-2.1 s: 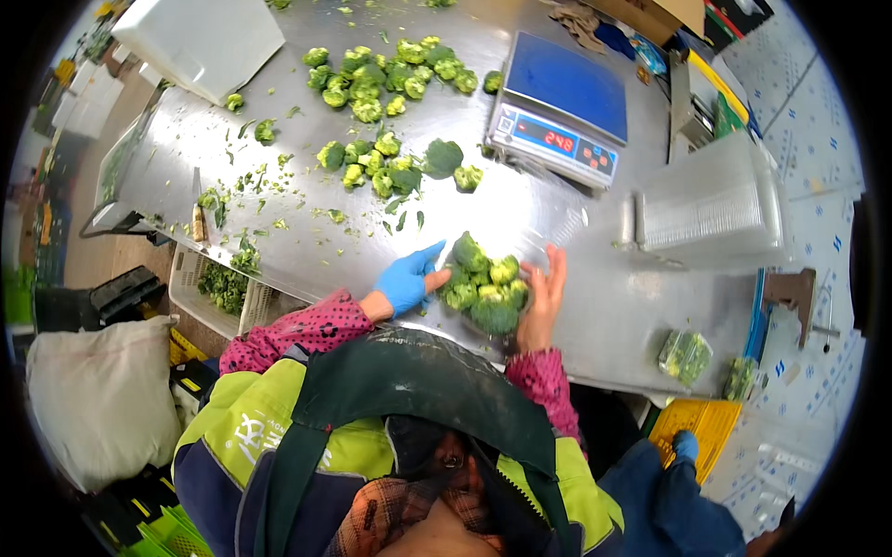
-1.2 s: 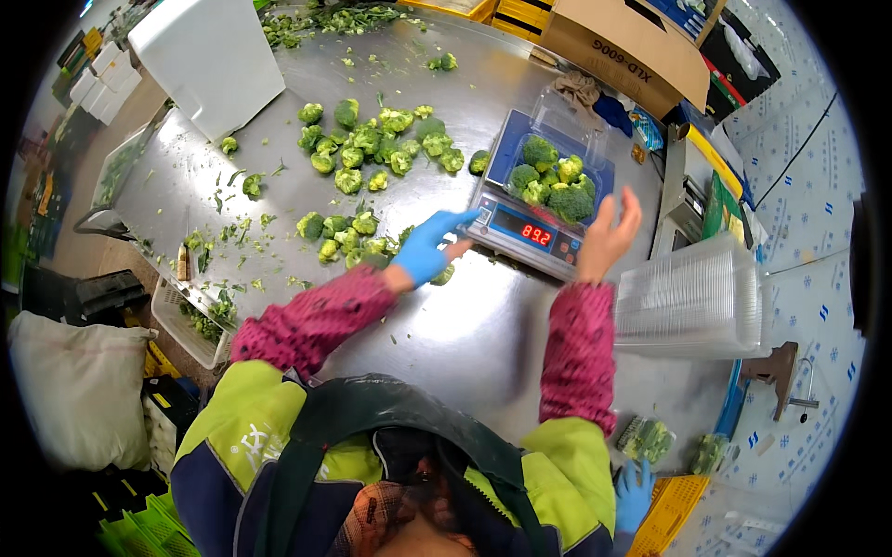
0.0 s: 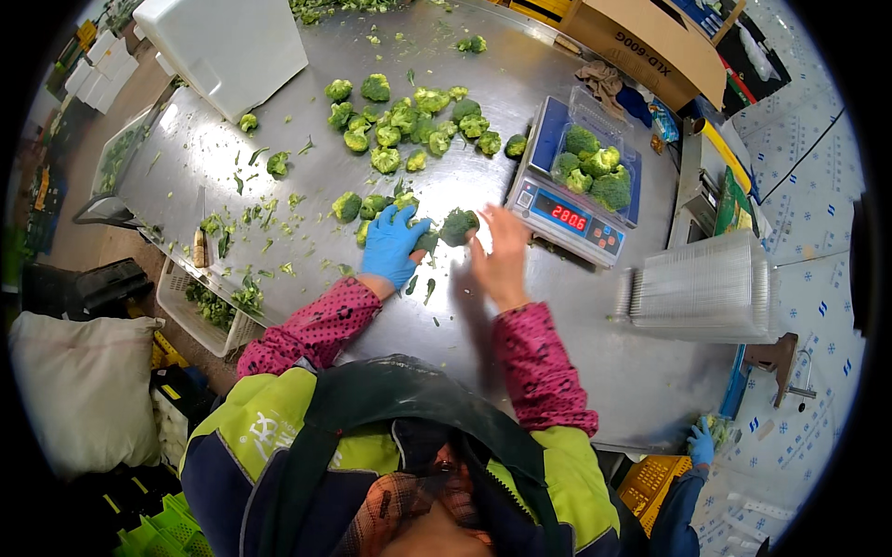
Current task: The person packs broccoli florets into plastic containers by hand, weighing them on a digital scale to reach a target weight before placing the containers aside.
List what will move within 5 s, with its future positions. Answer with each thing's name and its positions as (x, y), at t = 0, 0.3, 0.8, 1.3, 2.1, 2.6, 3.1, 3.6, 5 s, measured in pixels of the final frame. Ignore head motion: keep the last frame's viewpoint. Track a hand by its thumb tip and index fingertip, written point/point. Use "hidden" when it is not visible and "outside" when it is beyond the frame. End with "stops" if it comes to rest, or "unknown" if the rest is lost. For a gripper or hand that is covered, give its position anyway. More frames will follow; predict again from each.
clear plastic clamshell container: (592, 164) (592, 164) (592, 164) (592, 164) (592, 164) (593, 164) (562, 216) (514, 300) (517, 300)
dark green broccoli floret: (425, 241) (417, 248) (563, 190) hidden hidden hidden hidden hidden hidden
left hand: (419, 251)/(425, 225) (402, 261)/(403, 245) (415, 252)/(423, 238) (439, 214)/(448, 198) (406, 187)/(404, 174) (560, 155)/(558, 138) (527, 210)/(524, 204) (471, 285)/(473, 255) (465, 287)/(471, 273)
right hand: (474, 236)/(482, 210) (407, 281)/(411, 238) (546, 200)/(574, 186) (640, 181)/(649, 173) (509, 283)/(512, 272) (644, 206)/(652, 196) (600, 218)/(610, 202) (542, 297)/(577, 283) (526, 346)/(521, 334)

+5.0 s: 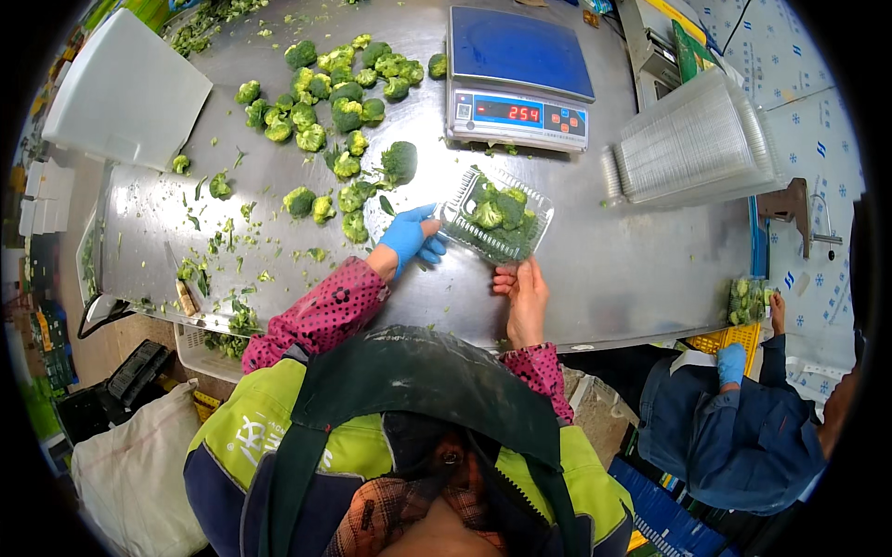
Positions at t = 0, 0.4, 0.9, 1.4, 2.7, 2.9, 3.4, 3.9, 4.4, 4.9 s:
clear plastic clamshell container: (496, 217) (498, 222) (502, 218) (600, 261) hidden hidden hidden (688, 274) stops
clear plastic clamshell container: hidden hidden hidden hidden hidden hidden (511, 270) (445, 230) stops
left hand: (439, 223)/(442, 207) (445, 240)/(440, 223) (447, 226)/(443, 221) (519, 278)/(520, 266) (454, 254)/(457, 241) (449, 255)/(452, 243) (403, 256)/(396, 235) (338, 254)/(312, 212) (360, 222)/(357, 169) (262, 95)/(246, 81)
right hand: (524, 261)/(517, 251) (529, 267)/(520, 253) (532, 258)/(528, 236) (650, 294)/(643, 287) (647, 138)/(648, 143) (595, 176)/(596, 178) (523, 292)/(527, 256) (396, 255)/(387, 212) (433, 247)/(427, 187) (390, 69)/(408, 41)

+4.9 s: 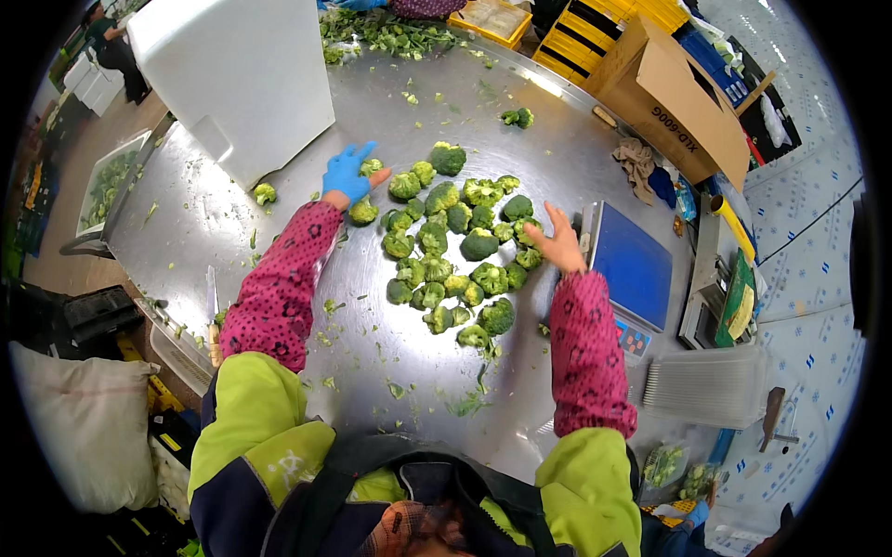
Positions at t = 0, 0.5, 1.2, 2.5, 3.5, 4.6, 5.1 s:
clear plastic clamshell container: (546, 434) (546, 434) (546, 434) (546, 434) (584, 473) (557, 434) (557, 419)
handful of broccoli florets: (467, 216) (461, 265) (476, 282) (573, 459) (558, 457) (540, 429) (545, 418)
left hand: (389, 173)/(377, 144) (441, 256)/(455, 225) (443, 290)/(479, 238) (539, 455)/(596, 430) (532, 479)/(566, 433) (512, 455)/(535, 403) (523, 448)/(537, 385)
right hand: (525, 229)/(546, 202) (486, 294)/(489, 247) (462, 331)/(511, 267) (550, 480)/(599, 454) (594, 439)/(597, 421) (575, 401)/(573, 388) (578, 384)/(570, 374)

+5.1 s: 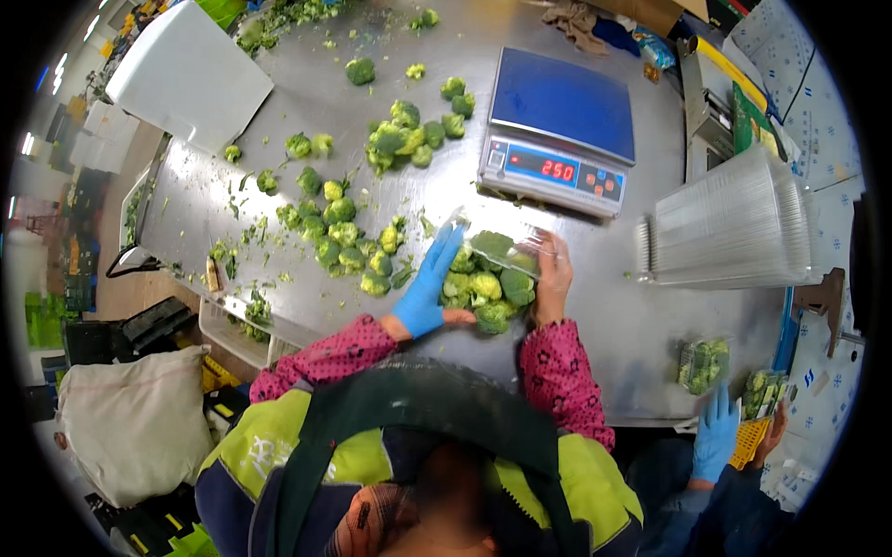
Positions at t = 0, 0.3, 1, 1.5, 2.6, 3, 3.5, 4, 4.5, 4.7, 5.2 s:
clear plastic clamshell container: (489, 273) (505, 249) (572, 92) (564, 88) (567, 92) (559, 130) (503, 265) stops
handful of broccoli florets: (488, 280) (502, 255) (569, 94) (564, 90) (567, 94) (559, 134) (506, 270) (498, 261) (496, 269) (496, 266) (499, 256)
dark green broccoli floret: hidden (509, 296) (581, 122) (474, 245) hidden hidden hidden hidden hidden hidden hidden
left hand: (474, 323)/(462, 237) (490, 299)/(474, 206) (562, 135)/(536, 57) (462, 246)/(462, 204) (469, 165)/(466, 126) (520, 163)/(514, 115) (471, 304)/(459, 240) (486, 301)/(481, 229) (489, 306)/(488, 228) (493, 301)/(490, 227) (493, 287)/(491, 223)
right hand: (543, 245)/(535, 237) (564, 207)/(551, 204) (629, 78)/(620, 76) (492, 250)/(504, 222) (608, 123)/(618, 122) (595, 185)/(598, 177) (534, 304)/(571, 286) (483, 285)/(517, 242) (507, 257)/(509, 235) (505, 256)/(506, 239) (501, 267)/(530, 216)

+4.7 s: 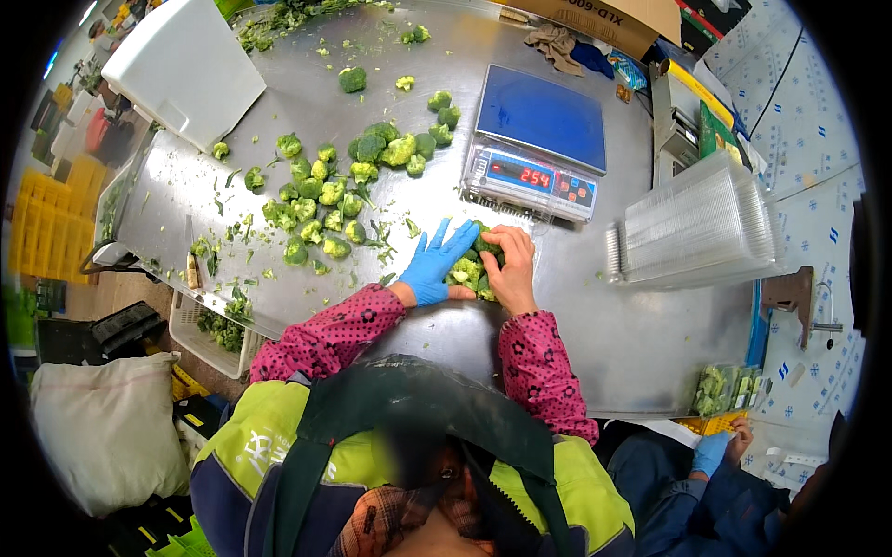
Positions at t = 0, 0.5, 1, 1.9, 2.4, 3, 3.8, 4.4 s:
clear plastic clamshell container: (485, 262) (485, 262) (491, 252) (488, 255) (488, 252) (485, 246) (481, 241) (480, 257)
handful of broccoli florets: (478, 265) (481, 255) (487, 257) (487, 256) (489, 252) (486, 246) (482, 240) (481, 256)
left hand: (475, 298)/(473, 228) (474, 285)/(473, 224) (472, 283)/(468, 221) (440, 273)/(434, 245) (445, 277)/(438, 243) (453, 271)/(444, 234) (450, 265)/(448, 245) (449, 262)/(448, 250)
right hand: (487, 255)/(489, 238) (485, 263)/(511, 217) (498, 267)/(538, 214) (502, 298)/(532, 282) (499, 291)/(530, 276) (547, 274)/(535, 273) (532, 278)/(535, 271) (531, 292)/(531, 286)

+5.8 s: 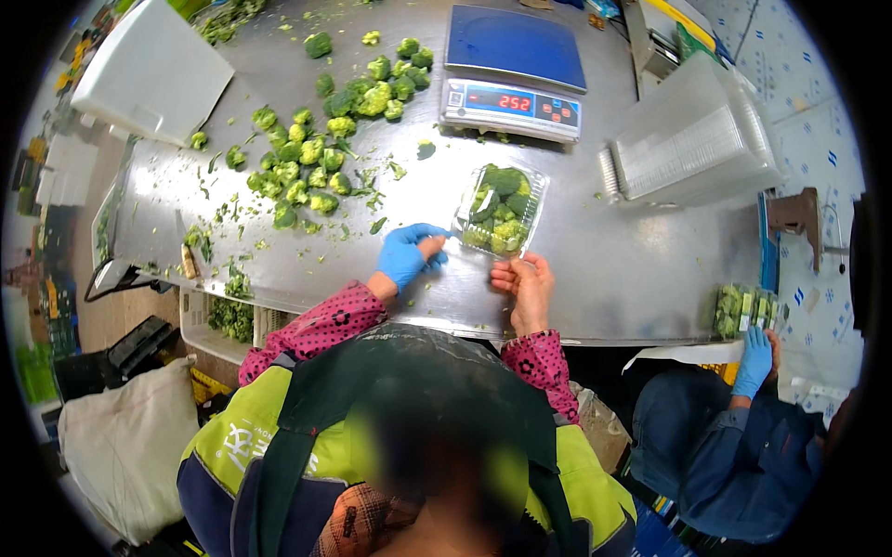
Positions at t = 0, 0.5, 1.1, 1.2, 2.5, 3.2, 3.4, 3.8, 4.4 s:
clear plastic clamshell container: (499, 210) (507, 212) (673, 308) stops
clear plastic clamshell container: hidden hidden hidden (745, 123) (449, 246) stops
handful of broccoli florets: (499, 210) (507, 214) (673, 308) stops
handful of broccoli florets: (307, 160) (307, 160) (307, 160) (307, 160) (307, 160) (340, 122) (339, 130) (365, 133) (497, 256)
left hand: (443, 240)/(449, 239) (445, 231)/(452, 215) (433, 241)/(441, 228) (429, 240)/(435, 227) (304, 223)/(261, 173) (336, 163)/(326, 94) (341, 163)/(331, 98) (367, 170)/(359, 96) (471, 280)/(511, 242)
right hand: (514, 258)/(512, 255) (549, 257)/(548, 254) (734, 139)/(752, 129) (724, 119)/(730, 125) (486, 282)/(479, 242) (374, 144)/(363, 93) (361, 148)/(359, 99) (390, 165)/(396, 97) (505, 294)/(525, 222)

